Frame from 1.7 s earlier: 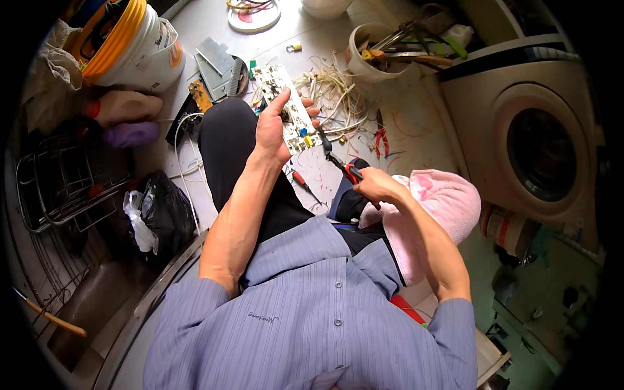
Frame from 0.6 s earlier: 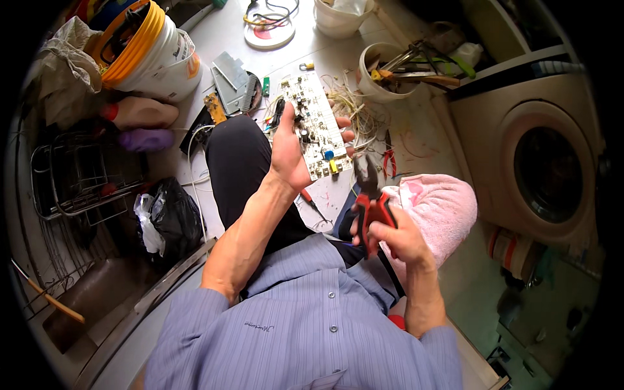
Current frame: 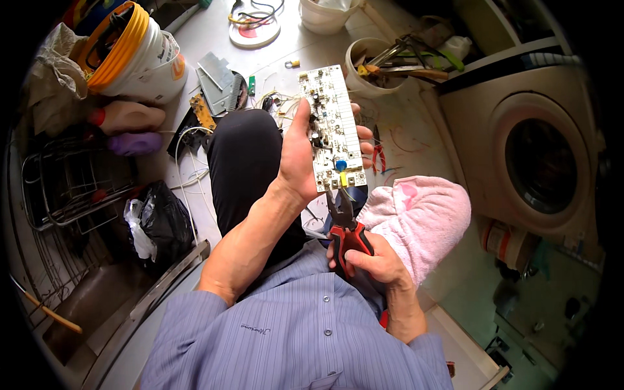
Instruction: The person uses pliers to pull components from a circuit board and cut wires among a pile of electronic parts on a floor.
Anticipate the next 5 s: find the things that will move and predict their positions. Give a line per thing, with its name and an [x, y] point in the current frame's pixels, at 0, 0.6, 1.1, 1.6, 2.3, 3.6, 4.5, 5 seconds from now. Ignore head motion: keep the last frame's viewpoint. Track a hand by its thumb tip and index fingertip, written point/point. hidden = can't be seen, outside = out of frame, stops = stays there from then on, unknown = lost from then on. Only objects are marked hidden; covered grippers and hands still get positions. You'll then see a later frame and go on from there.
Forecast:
white circuit board: [332, 128] [350, 134] [334, 122] [349, 132] [390, 128] [370, 129] [369, 132] [358, 136]
large red and black pliers: [346, 231] [361, 233] [357, 234] [387, 167] [424, 169] [421, 164] [411, 164] [398, 166]
left hand: [302, 99]/[359, 106] [327, 112]/[376, 123] [302, 110]/[367, 112] [321, 114]/[372, 121] [363, 168]/[373, 168] [351, 179]/[366, 182] [354, 177]/[362, 183] [351, 178]/[357, 183]
right hand: [348, 253]/[332, 239] [360, 257]/[344, 243] [357, 260]/[346, 248] [375, 182]/[367, 180] [396, 181]/[404, 167] [394, 184]/[399, 167] [392, 179]/[392, 166] [383, 178]/[378, 169]

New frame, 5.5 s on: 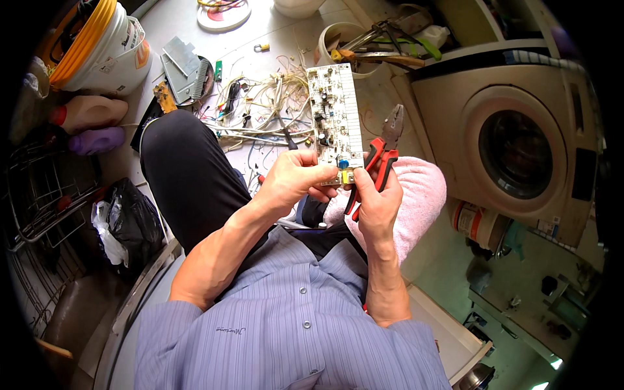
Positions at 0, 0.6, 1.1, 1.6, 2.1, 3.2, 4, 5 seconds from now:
white circuit board: [335, 124] [335, 125] [341, 132] [338, 136] [343, 126] [345, 120] [379, 172] [376, 180]
large red and black pliers: [382, 154] [380, 155] [384, 155] [379, 158] [390, 155] [384, 159] [431, 143] [429, 145]
left hand: [336, 165]/[336, 171] [332, 170]/[338, 174] [338, 169]/[345, 178] [338, 175]/[345, 177] [338, 170]/[347, 173] [339, 178]/[344, 168] [341, 213]/[348, 212] [337, 217]/[345, 214]
right hand: [361, 168]/[361, 158] [359, 173]/[359, 161] [374, 167]/[366, 166] [369, 167]/[363, 163] [370, 169]/[372, 154] [362, 180]/[365, 163] [407, 156]/[405, 144] [408, 159]/[404, 150]

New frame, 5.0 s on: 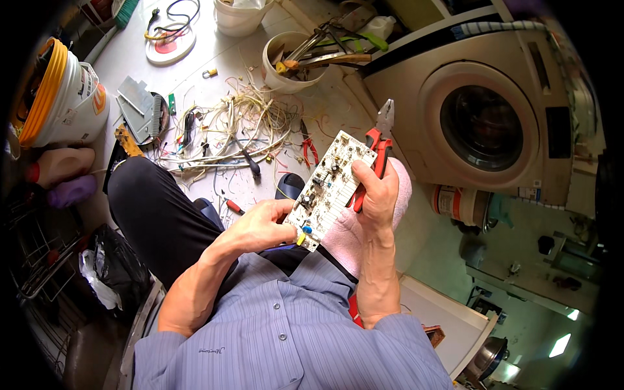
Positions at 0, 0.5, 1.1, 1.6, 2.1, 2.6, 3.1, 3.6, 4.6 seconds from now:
white circuit board: [330, 190] [327, 197] [326, 189] [315, 183] [311, 178] [310, 179] [310, 156] [318, 154] [135, 200]
large red and black pliers: [379, 143] [371, 144] [368, 138] [345, 129] [329, 127] [326, 129] [357, 122] [364, 146] [375, 114]
left hand: [297, 234]/[306, 229] [294, 238]/[302, 237] [300, 234]/[311, 225] [298, 229]/[304, 223] [298, 220]/[306, 220] [297, 218]/[305, 218] [276, 177]/[275, 178] [293, 188]/[261, 129] [117, 193]/[135, 186]
right hand: [359, 163]/[354, 154] [356, 162]/[347, 153] [348, 162]/[343, 149] [331, 153]/[325, 142] [319, 146]/[314, 141] [318, 147]/[312, 141] [342, 137]/[341, 127] [351, 146]/[350, 136] [369, 113]/[365, 106]

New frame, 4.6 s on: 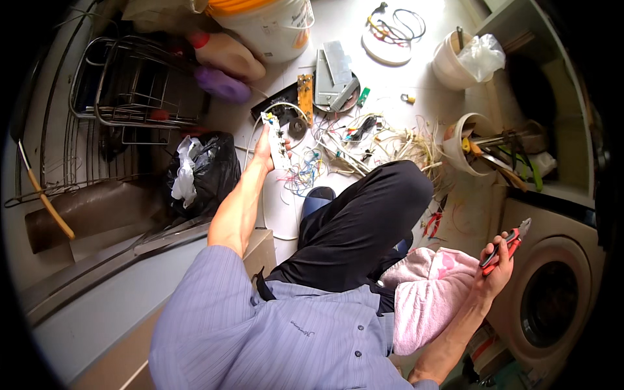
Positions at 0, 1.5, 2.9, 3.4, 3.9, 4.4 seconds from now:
white circuit board: [276, 141] [288, 155] [332, 126] [426, 170] [412, 182] [411, 166]
large red and black pliers: [507, 244] [492, 215] [486, 212] [494, 226] [514, 195] [456, 191]
left hand: [265, 122]/[284, 131] [283, 134]/[292, 146] [331, 102]/[358, 118] [452, 139]/[467, 145] [438, 156]/[445, 165] [435, 147]/[434, 154]
right hand: [505, 240]/[505, 232] [483, 217]/[483, 209] [475, 204]/[467, 197] [488, 226]/[474, 224] [509, 200]/[492, 191] [450, 206]/[449, 208]

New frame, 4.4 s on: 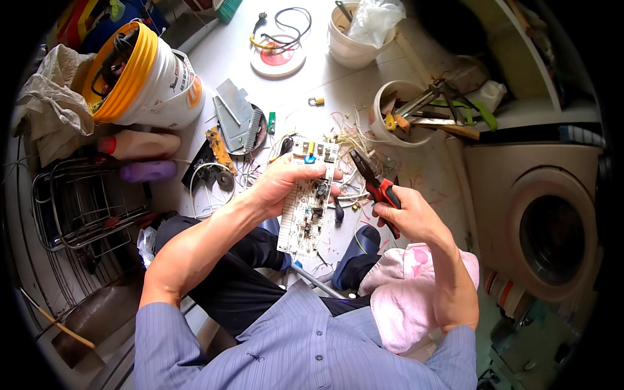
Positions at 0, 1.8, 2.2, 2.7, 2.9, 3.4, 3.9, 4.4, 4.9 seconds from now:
large red and black pliers: [380, 189] [370, 185] [369, 187] [361, 195] [354, 202] [369, 185] [372, 185] stops
left hand: [325, 166]/[334, 168] [312, 168]/[332, 177] [312, 169]/[331, 176] [307, 154]/[323, 165] [303, 148]/[323, 158] [322, 175]/[339, 170] [330, 182]/[339, 175] [328, 179]/[340, 183] [330, 181]/[338, 184]
right hand: [379, 209]/[381, 210] [383, 200]/[378, 178] [387, 201]/[376, 179] [382, 206]/[370, 187] [376, 210]/[363, 192] [388, 198]/[378, 178] [393, 198]/[384, 180] [395, 198]/[385, 179] [397, 195]/[388, 179]

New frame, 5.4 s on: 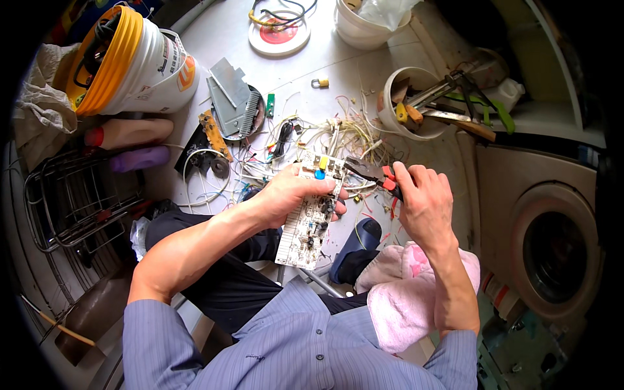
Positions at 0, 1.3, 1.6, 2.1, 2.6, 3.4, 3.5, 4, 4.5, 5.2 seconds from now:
white circuit board: [310, 213] [295, 221] [287, 226] [285, 223] [283, 212] [299, 209] [300, 209] [301, 201] [316, 206] [337, 213]
large red and black pliers: [385, 179] [375, 185] [363, 190] [354, 199] [356, 204] [365, 195] [367, 192] [370, 189] [382, 187] [278, 138]
left hand: [333, 184]/[339, 184] [330, 195]/[333, 188] [321, 206]/[322, 199] [313, 202]/[309, 199] [312, 196]/[314, 197] [323, 187]/[334, 180] [323, 185]/[334, 178] [319, 168]/[337, 161] [328, 177]/[346, 172] [379, 183]/[380, 185]
right hand: [410, 187]/[400, 167] [394, 186]/[387, 168] [381, 190]/[377, 175] [370, 201]/[372, 194] [358, 217]/[360, 212] [359, 210]/[361, 207] [363, 205]/[364, 199] [369, 201]/[369, 194] [375, 198]/[376, 194] [280, 150]/[290, 144]

